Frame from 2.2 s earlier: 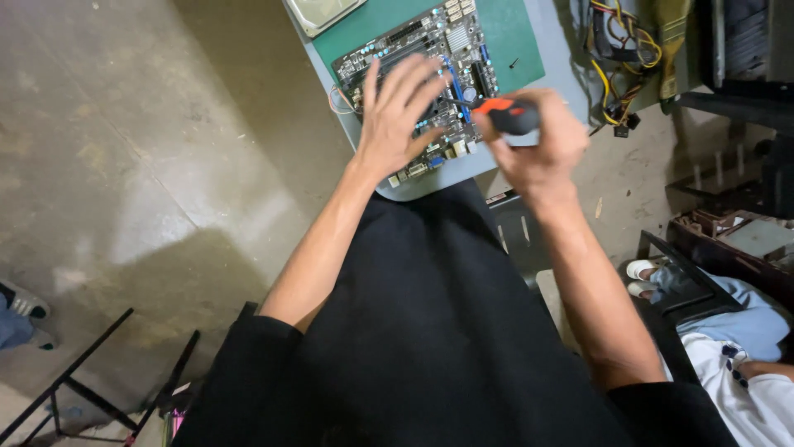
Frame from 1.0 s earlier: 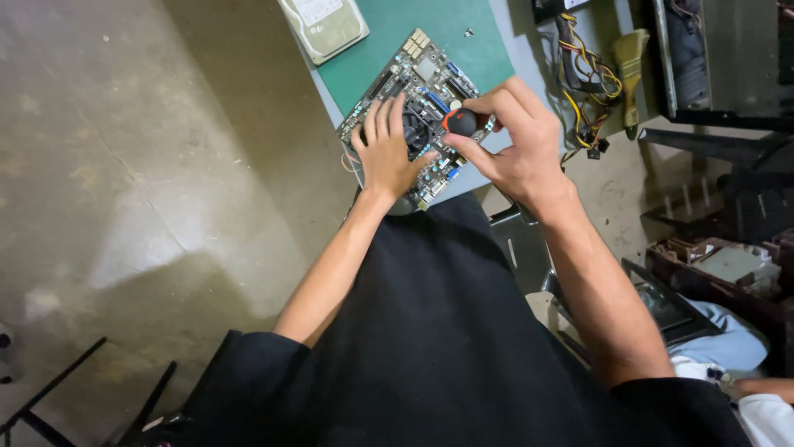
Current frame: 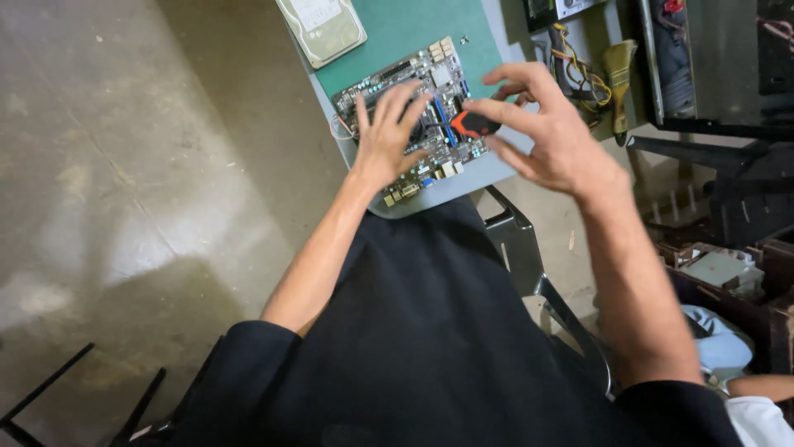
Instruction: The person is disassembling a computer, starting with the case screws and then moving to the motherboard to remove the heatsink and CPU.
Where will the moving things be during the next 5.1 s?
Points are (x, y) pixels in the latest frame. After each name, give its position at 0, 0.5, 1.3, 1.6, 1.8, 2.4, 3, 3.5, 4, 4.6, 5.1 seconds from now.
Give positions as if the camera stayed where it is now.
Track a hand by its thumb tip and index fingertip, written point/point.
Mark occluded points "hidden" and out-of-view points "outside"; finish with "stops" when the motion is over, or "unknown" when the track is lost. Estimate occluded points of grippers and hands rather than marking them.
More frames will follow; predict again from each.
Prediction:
orange and black screwdriver: (468, 123) (457, 121) (465, 110) (462, 106) (462, 110) (466, 107) (466, 99) (469, 95) (446, 100) (441, 95) (409, 85)
left hand: (431, 153)/(431, 90) (452, 129)/(440, 127) (465, 129)/(485, 94) (480, 120)/(471, 68) (482, 131)/(471, 113) (462, 126)/(470, 125) (454, 102)/(444, 96) (484, 124)/(485, 52) (465, 115)/(431, 106) (478, 99)/(434, 95) (452, 65)/(446, 70)
right hand: (485, 133)/(471, 102) (451, 127)/(467, 107) (490, 115)/(477, 105) (479, 115)/(470, 93) (447, 131)/(478, 90) (493, 119)/(463, 73) (455, 104)/(480, 69) (493, 103)/(471, 58) (443, 121)/(467, 62) (477, 113)/(469, 87) (439, 133)/(435, 128)

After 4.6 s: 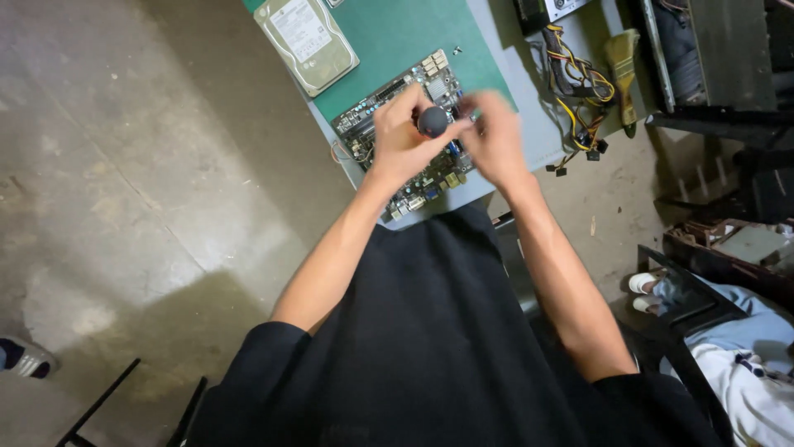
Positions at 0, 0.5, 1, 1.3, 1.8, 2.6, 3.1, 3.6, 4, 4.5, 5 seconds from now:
orange and black screwdriver: (432, 122) (398, 116) (403, 88) (371, 59) (339, 97) (331, 117) (334, 117) (341, 119) (307, 174) (398, 205) (443, 203)
left hand: (469, 122)/(424, 122) (438, 94)/(434, 97) (439, 68)/(438, 76) (415, 33)/(414, 44) (377, 71)/(380, 81) (364, 90)/(368, 97) (370, 89)/(374, 94) (377, 89)/(381, 99) (348, 135)/(341, 125) (362, 214)/(344, 180) (381, 176)/(369, 148)
right hand: (473, 128)/(461, 105) (439, 146)/(434, 142) (440, 140)/(440, 139) (433, 149)/(429, 131) (433, 146)/(430, 131) (430, 140)/(430, 131) (435, 137)/(437, 133) (436, 139)/(437, 135) (493, 114)/(499, 103) (399, 214)/(407, 183) (459, 204)/(477, 183)

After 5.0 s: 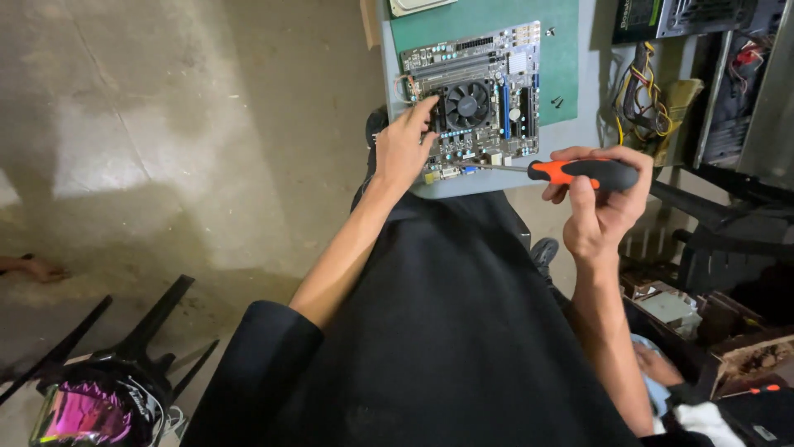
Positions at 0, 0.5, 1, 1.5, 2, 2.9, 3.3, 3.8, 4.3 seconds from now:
orange and black screwdriver: (556, 171) (544, 160) (502, 143) (494, 139) (481, 148) (473, 147) (469, 130) (482, 144) (475, 132)
left hand: (433, 135)/(437, 99) (427, 99)/(425, 93) (413, 112)/(417, 105) (416, 124)/(421, 116) (452, 134)/(461, 129) (470, 149)/(482, 96) (489, 148)/(484, 92) (478, 153)/(481, 129) (484, 128)/(456, 120)
right hand: (583, 177)/(601, 162) (558, 162)/(578, 146) (509, 150)/(530, 132) (492, 145)/(518, 126) (460, 141)/(499, 138) (469, 161)/(467, 128) (476, 140)/(494, 127) (499, 162)/(486, 143) (468, 146)/(493, 107)

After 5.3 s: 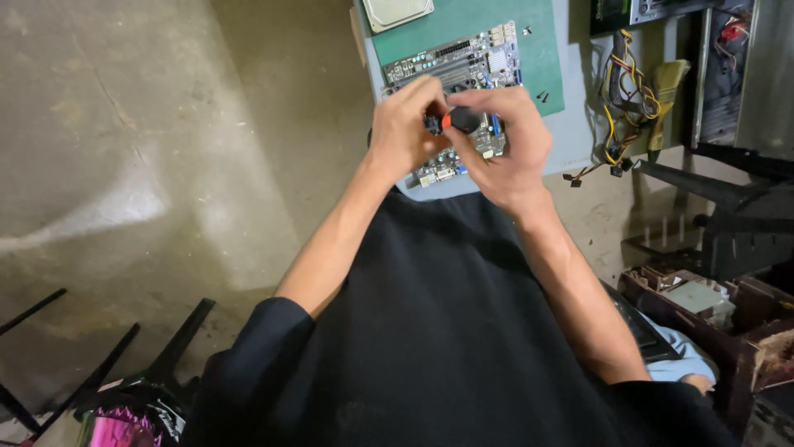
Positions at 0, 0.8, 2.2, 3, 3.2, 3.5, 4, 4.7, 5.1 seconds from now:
orange and black screwdriver: (457, 120) (462, 121) (485, 126) (693, 188) (679, 196) (615, 123) (475, 60) (429, 54) (435, 57)
left hand: (438, 131)/(435, 117) (466, 137)/(472, 121) (423, 134)/(425, 128) (531, 85)/(540, 88) (559, 56)/(540, 84) (415, 136)/(415, 94) (422, 113)/(413, 96) (416, 125)/(411, 116) (414, 126)/(410, 118)
right hand: (452, 122)/(472, 107) (471, 133)/(464, 95) (497, 130)/(490, 114) (747, 199)/(785, 191) (729, 208)/(760, 199) (663, 126)/(693, 113) (495, 58)/(518, 27) (435, 59)/(452, 26) (444, 59)/(468, 26)

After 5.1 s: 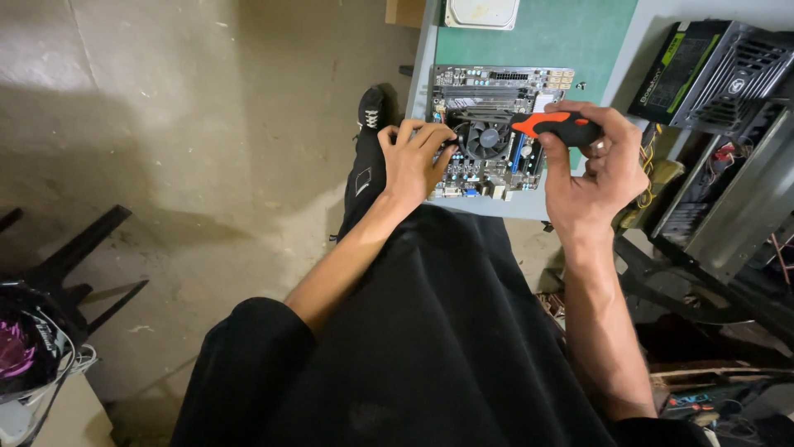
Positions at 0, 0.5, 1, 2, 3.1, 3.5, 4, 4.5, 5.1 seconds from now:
orange and black screwdriver: (538, 125) (545, 127) (535, 128) (513, 166) (520, 153) (525, 152) (523, 158) (528, 158) (520, 148)
left hand: (451, 144)/(453, 137) (451, 142)/(453, 138) (450, 141)/(452, 139) (500, 158)/(498, 147) (527, 149)/(492, 135) (507, 147)/(497, 134) (522, 165)/(545, 95) (518, 164)/(524, 136) (513, 159)/(526, 143)
right hand: (546, 132)/(588, 115) (552, 125)/(601, 114) (538, 115)/(587, 124) (511, 182)/(525, 166) (514, 197)/(560, 153) (520, 167)/(548, 146) (560, 175)/(538, 161) (510, 201)/(527, 137) (541, 166)/(515, 138)

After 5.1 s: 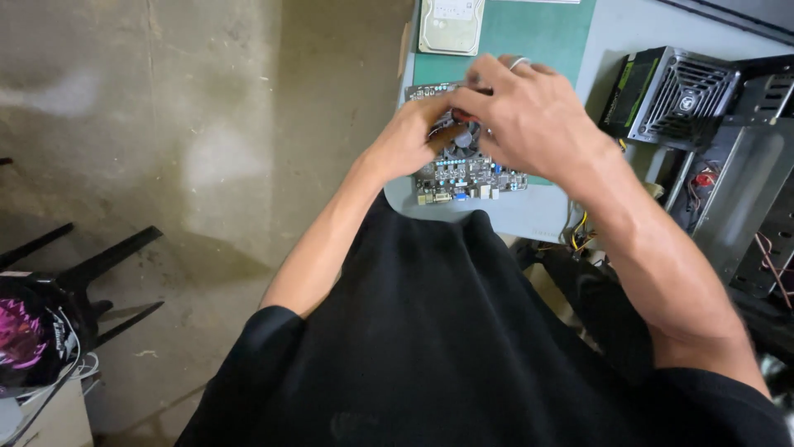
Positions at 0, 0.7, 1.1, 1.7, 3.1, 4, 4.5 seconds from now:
orange and black screwdriver: (464, 114) (459, 117) (466, 112) (475, 115) (575, 206) (569, 199) (569, 199)
left hand: (462, 129)/(471, 113) (471, 133)/(471, 107) (465, 124)/(466, 107) (433, 131)/(439, 127) (448, 99)/(474, 68) (422, 118)/(419, 122) (422, 121)/(421, 120)
right hand: (480, 127)/(454, 99) (459, 153)/(438, 94) (439, 131)/(484, 90) (476, 117)/(474, 107) (555, 221)/(572, 220) (485, 164)/(492, 133) (469, 163)/(455, 113)

